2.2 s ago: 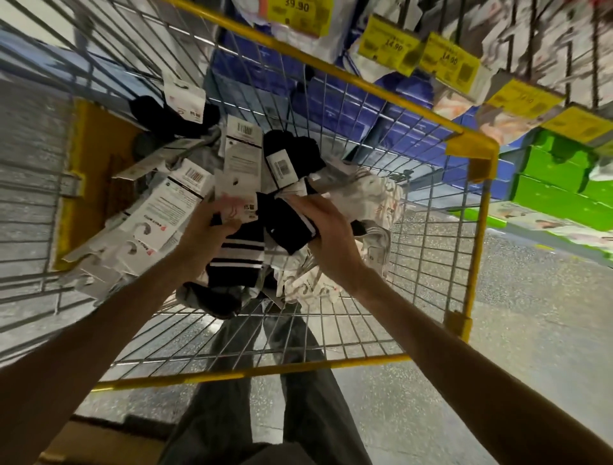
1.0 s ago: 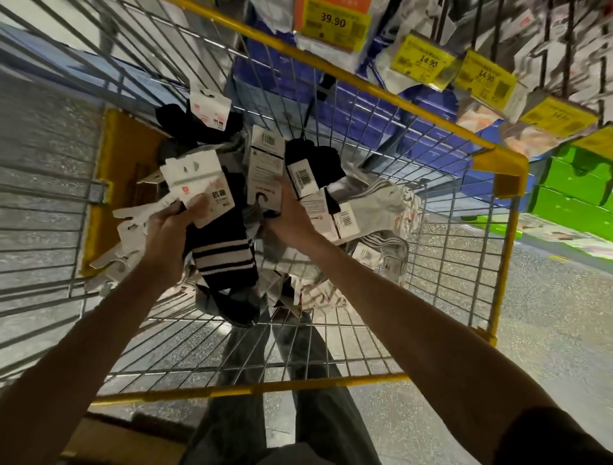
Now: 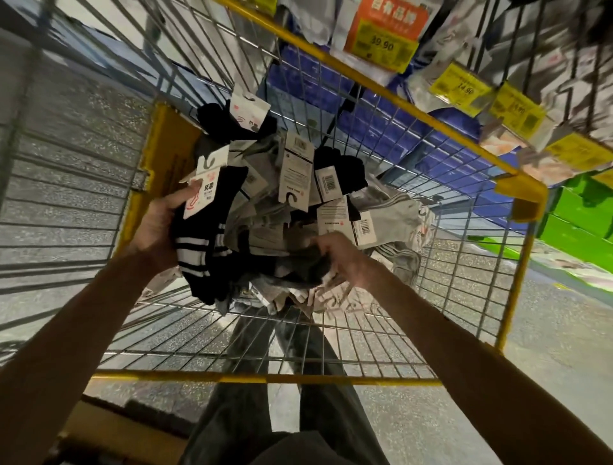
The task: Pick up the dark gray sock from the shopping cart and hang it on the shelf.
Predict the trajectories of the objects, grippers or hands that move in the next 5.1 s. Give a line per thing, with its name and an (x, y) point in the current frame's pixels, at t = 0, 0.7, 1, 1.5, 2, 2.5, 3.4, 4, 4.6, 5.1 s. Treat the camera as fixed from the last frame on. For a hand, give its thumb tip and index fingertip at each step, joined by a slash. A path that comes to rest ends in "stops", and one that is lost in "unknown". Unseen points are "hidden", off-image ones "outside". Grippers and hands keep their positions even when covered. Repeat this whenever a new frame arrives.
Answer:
dark gray socks: (287, 257) (342, 265) (328, 252) (364, 221) hidden hidden hidden hidden hidden hidden
black socks with white stripes: (206, 235) (245, 240) (258, 242) (287, 202) hidden hidden hidden hidden hidden hidden
left hand: (206, 189)/(226, 195) (252, 198)/(260, 216) (262, 206)/(271, 211) (293, 159)/(300, 153) unknown
right hand: (314, 253)/(307, 261) (345, 239)/(353, 235) (306, 279)/(332, 230) (386, 182)/(382, 184) unknown

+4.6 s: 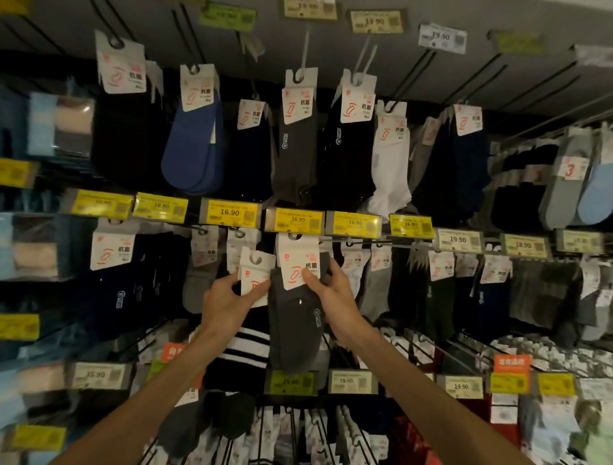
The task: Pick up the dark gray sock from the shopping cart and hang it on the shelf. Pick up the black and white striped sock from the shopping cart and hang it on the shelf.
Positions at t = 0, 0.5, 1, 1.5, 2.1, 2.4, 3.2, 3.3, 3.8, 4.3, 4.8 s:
dark gray socks: (297, 309) (290, 304) (287, 304) (288, 283) (286, 265) (287, 278) (287, 278) (287, 278) hidden hidden hidden
black socks with white stripes: (243, 331) (238, 328) (233, 326) (233, 326) (248, 330) (256, 343) outside outside outside outside outside
left hand: (268, 281)/(261, 274) (275, 275)/(264, 269) (272, 272)/(261, 267) (262, 279)/(252, 273) (276, 281)/(266, 278) (265, 290)/(268, 292) outside outside outside outside outside
right hand: (302, 272)/(306, 258) (301, 257)/(304, 249) (298, 259)/(301, 253) (293, 254)/(302, 262) (287, 285)/(289, 267) (298, 306)/(288, 309) outside outside outside outside outside

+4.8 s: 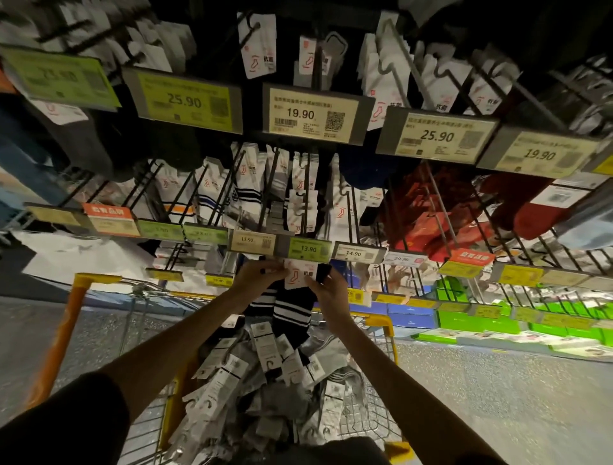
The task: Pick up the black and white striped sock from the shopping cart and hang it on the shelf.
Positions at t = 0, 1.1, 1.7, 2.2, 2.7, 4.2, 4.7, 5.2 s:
black socks with white stripes: (295, 299) (291, 295) (300, 235) (301, 217) (301, 217) hidden hidden hidden
black socks with white stripes: (262, 299) (261, 294) (262, 289) (279, 310) (296, 292) hidden (299, 204) (299, 204)
left hand: (287, 271)/(287, 269) (287, 264)/(285, 252) (258, 281)/(272, 270) (281, 301)/(293, 299) (284, 279)/(277, 271) unknown
right hand: (306, 280)/(309, 270) (306, 272)/(309, 262) (315, 262)/(321, 257) (292, 301)/(293, 295) (307, 279)/(310, 273) unknown

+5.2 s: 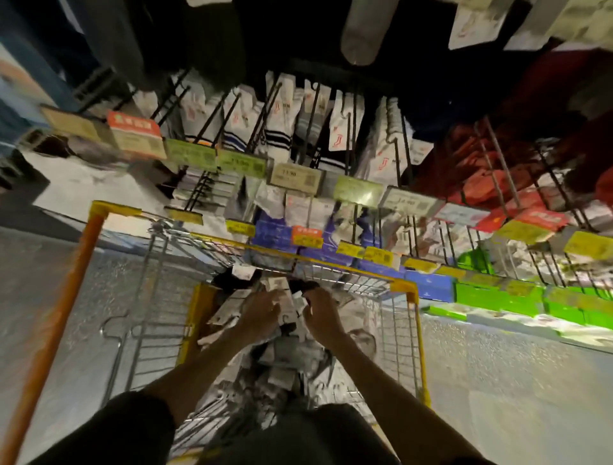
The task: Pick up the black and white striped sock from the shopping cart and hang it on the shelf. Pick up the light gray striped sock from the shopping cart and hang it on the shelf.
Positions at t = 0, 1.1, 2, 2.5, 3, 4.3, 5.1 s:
light gray striped socks: hidden hidden hidden hidden hidden (258, 345) (256, 329)
light gray striped socks: hidden (256, 329) (284, 330) (233, 340) (209, 339) (232, 338) (226, 329)
light gray striped socks: hidden (230, 363) (235, 336) hidden hidden hidden hidden
left hand: (277, 303)/(275, 294) (239, 336)/(230, 335) (235, 326)/(233, 310) (236, 324)/(237, 319) (217, 321)/(213, 319) (245, 317)/(246, 318) (269, 306)/(266, 300)
right hand: (307, 306)/(304, 300) (248, 338)/(248, 325) (290, 324)/(288, 318) (245, 332)/(239, 338) (253, 368)/(258, 360) (285, 318)/(275, 324) (278, 301)/(282, 303)

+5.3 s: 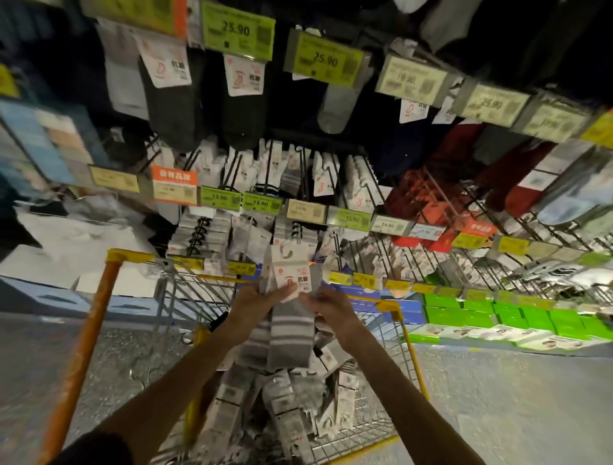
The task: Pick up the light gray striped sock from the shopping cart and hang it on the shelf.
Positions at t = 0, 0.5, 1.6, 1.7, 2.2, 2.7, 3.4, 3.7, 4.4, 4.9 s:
light gray striped socks: (292, 312) (312, 264) (321, 237) (316, 238) (304, 234) (309, 226) (302, 215) (304, 186) stops
light gray striped socks: (257, 326) (321, 232) (331, 188) (325, 183) (302, 171) (308, 178) (290, 197) (296, 190) (321, 195) (332, 172)
left hand: (292, 289)/(289, 285) (283, 266)/(277, 265) (288, 263)/(277, 261) (288, 260)/(278, 258) (281, 251)/(271, 250) (284, 253)/(272, 250) (271, 253)/(254, 255) (279, 259)/(271, 257) (291, 256)/(286, 259) (287, 243)/(285, 243)
right hand: (303, 300)/(307, 301) (305, 271)/(308, 274) (315, 252)/(313, 250) (313, 250)/(310, 252) (307, 241)/(305, 249) (311, 242)/(309, 247) (303, 236)/(301, 233) (306, 243)/(304, 240) (292, 276)/(300, 264) (304, 245)/(310, 242)

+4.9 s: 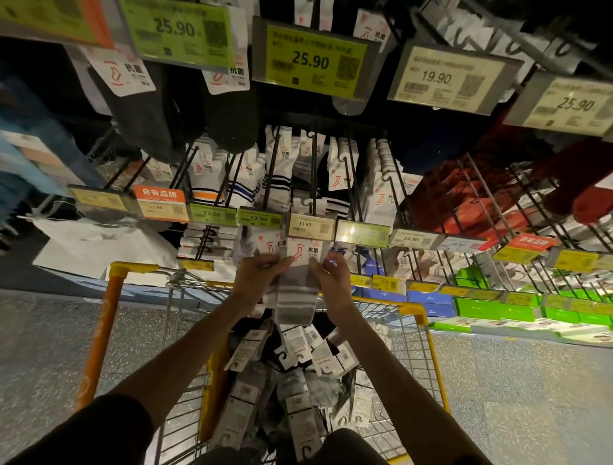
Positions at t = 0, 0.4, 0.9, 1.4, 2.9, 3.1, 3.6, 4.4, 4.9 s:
light gray striped socks: (299, 275) (303, 259) (315, 219) (315, 219) hidden hidden hidden hidden hidden
light gray striped socks: (268, 273) (265, 268) (269, 277) (300, 284) (302, 241) stops
left hand: (290, 262)/(289, 260) (292, 247)/(289, 248) (278, 281)/(275, 272) (296, 296)/(301, 291) (293, 243)/(291, 231) (288, 256)/(291, 242) (280, 323)/(287, 321) (255, 424)/(247, 409) (258, 425)/(243, 397)
right hand: (310, 262)/(317, 258) (313, 244)/(317, 248) (317, 251)/(316, 250) (310, 289)/(308, 281) (321, 241)/(316, 239) (321, 268)/(317, 268) (311, 318)/(307, 319) (287, 422)/(284, 415) (285, 424)/(283, 415)

